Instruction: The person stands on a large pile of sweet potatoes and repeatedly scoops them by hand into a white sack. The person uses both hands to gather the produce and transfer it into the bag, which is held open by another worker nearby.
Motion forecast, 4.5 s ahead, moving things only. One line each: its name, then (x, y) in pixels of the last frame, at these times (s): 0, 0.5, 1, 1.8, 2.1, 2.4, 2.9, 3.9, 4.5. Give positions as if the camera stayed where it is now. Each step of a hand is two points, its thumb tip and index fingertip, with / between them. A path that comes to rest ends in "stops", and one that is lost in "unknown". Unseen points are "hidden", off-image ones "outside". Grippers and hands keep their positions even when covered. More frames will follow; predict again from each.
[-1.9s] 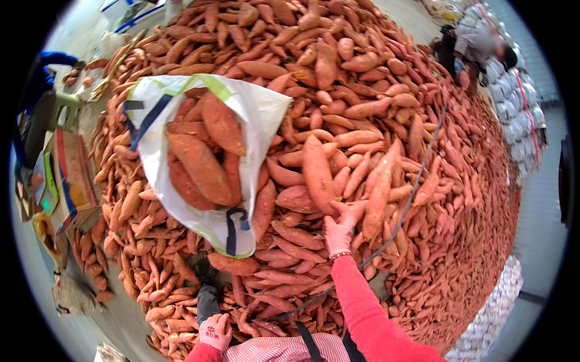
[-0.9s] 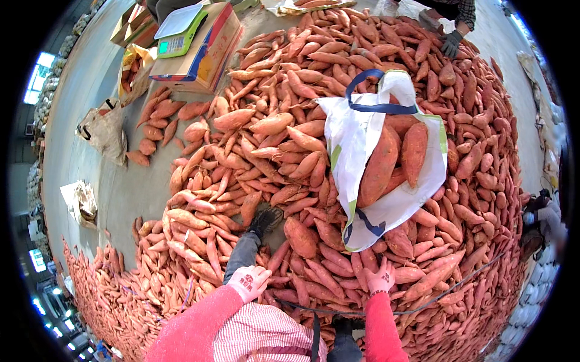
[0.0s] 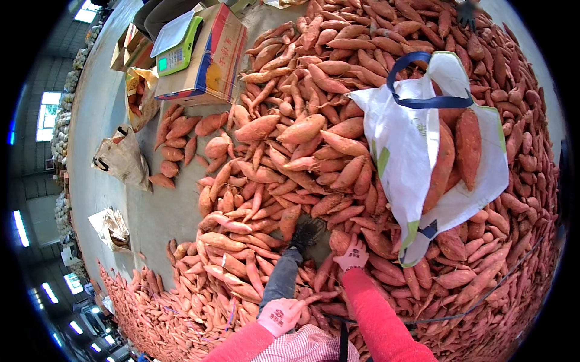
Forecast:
plump oval sweet potato: (341, 243) (347, 215) (345, 111) (338, 111) stops
large tapered sweet potato: hidden hidden hidden hidden hidden (361, 245) (361, 285) (488, 215) (443, 90)
right hand: (334, 259)/(355, 235) (335, 224)/(362, 196) (343, 110)/(374, 104) (360, 255)/(375, 239) (371, 245)/(380, 232) (364, 255)/(373, 237) (381, 294)/(366, 267) (511, 208)/(499, 185) (473, 142)/(483, 129)

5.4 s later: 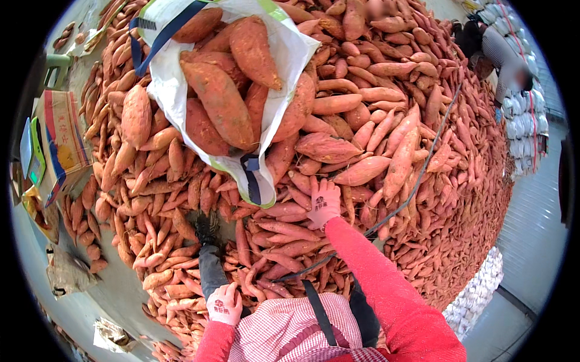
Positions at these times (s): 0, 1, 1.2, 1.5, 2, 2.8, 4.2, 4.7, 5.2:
left hand: (238, 294)/(234, 284) (231, 281)/(231, 272) (229, 265)/(230, 257) (250, 245)/(253, 229) (405, 208)/(420, 185) (395, 197)/(405, 171) stops
right hand: (310, 208)/(314, 175) (323, 247)/(329, 226) (348, 282)/(360, 266) (352, 287)/(368, 277) (378, 285)/(383, 281) (394, 287)/(396, 282) (408, 276)/(407, 272) (408, 285)/(408, 280) (416, 251)/(423, 248)

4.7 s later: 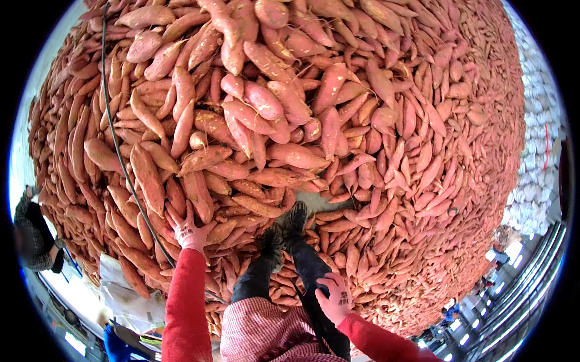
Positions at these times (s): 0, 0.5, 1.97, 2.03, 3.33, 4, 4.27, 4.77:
left hand: (215, 226)/(187, 201) (210, 230)/(182, 206) (215, 220)/(189, 198) (216, 218)/(191, 197) (300, 228)/(298, 228) (334, 300)/(330, 306) (307, 265)/(292, 274) (308, 238)/(291, 240)
right hand: (316, 291)/(319, 280) (340, 198)/(355, 173) (332, 119)/(337, 117) (332, 121)/(333, 119) (266, 103)/(248, 102) (260, 106)/(242, 106) (260, 108)/(240, 106) (263, 104)/(242, 104)

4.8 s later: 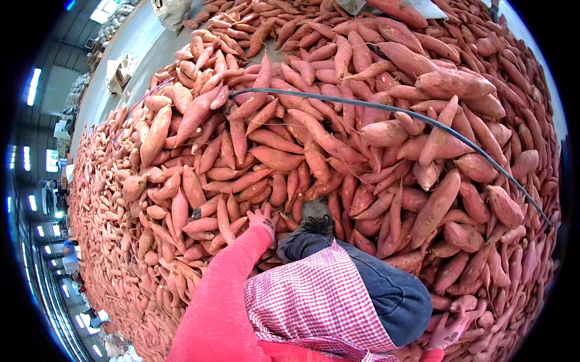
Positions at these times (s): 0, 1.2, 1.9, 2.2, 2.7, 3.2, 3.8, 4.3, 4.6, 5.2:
narrow pointed sweet potato: hidden (245, 208) (239, 205) (232, 225) (266, 202) hidden hidden hidden hidden hidden
slender orange sweet potato: hidden hidden hidden hidden hidden (263, 197) (209, 190) (208, 195) stops
left hand: (270, 239)/(276, 214) (277, 231)/(278, 222) (276, 224)/(276, 212) (218, 230)/(223, 226) (256, 234)/(257, 211) (280, 212)/(263, 203) (264, 236)/(271, 213) (283, 231)/(283, 224) (277, 237)/(274, 228) (279, 253)/(273, 230)

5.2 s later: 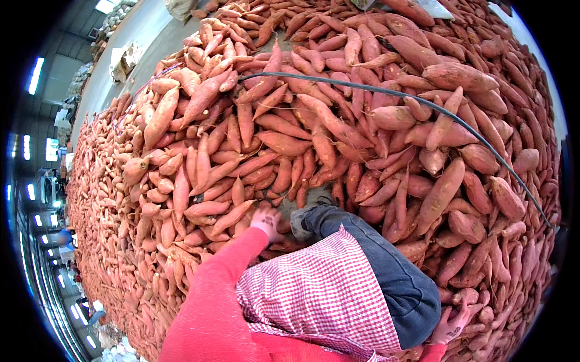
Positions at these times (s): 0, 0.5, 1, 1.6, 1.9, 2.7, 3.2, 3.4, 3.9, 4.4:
pale elongated sweet potato: hidden hidden (196, 195) (175, 183) stops
short orange sweet potato: hidden hidden hidden hidden hidden (276, 143) (150, 111) (147, 122) stops
left hand: (284, 240)/(279, 216) (286, 240)/(287, 229) (183, 184)/(185, 182) (286, 171)/(279, 147) (285, 150)/(290, 126) (284, 161)/(281, 131) (155, 116)/(136, 97) (153, 135)/(129, 119) (277, 171)/(288, 143) (283, 162)/(283, 161)
right hand: (452, 310)/(465, 299) (452, 310)/(464, 300) (451, 302)/(462, 296) (449, 303)/(462, 297) (450, 302)/(462, 297) (451, 306)/(466, 303) (452, 305)/(470, 300) (454, 307)/(474, 298) (471, 284)/(489, 277) (456, 256)/(469, 243)

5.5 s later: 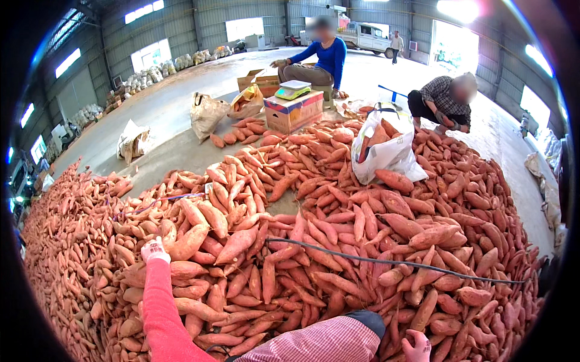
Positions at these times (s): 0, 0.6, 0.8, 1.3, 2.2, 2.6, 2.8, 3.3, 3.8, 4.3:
slim reddish sweet potato: (156, 243) (166, 253) stops
oblong reddish sweet potato: (268, 279) (268, 279) (268, 279) (266, 265) (156, 232) (167, 241) stops
left hand: (167, 254)/(158, 241) (283, 299)/(289, 294) (274, 300)/(274, 297) (271, 291)/(277, 288) (150, 236)/(150, 233) (143, 230)/(138, 226) (183, 236)/(180, 226) (312, 293)/(318, 280) (327, 295)/(335, 284) (331, 295)/(338, 287)
right hand: (404, 339)/(409, 329) (406, 338)/(411, 330) (407, 339)/(413, 331) (407, 337)/(412, 329) (408, 341)/(411, 334) (407, 345)/(410, 338) (405, 345)/(409, 337) (408, 342)/(410, 338) (406, 341)/(406, 339) (404, 346)/(406, 342)

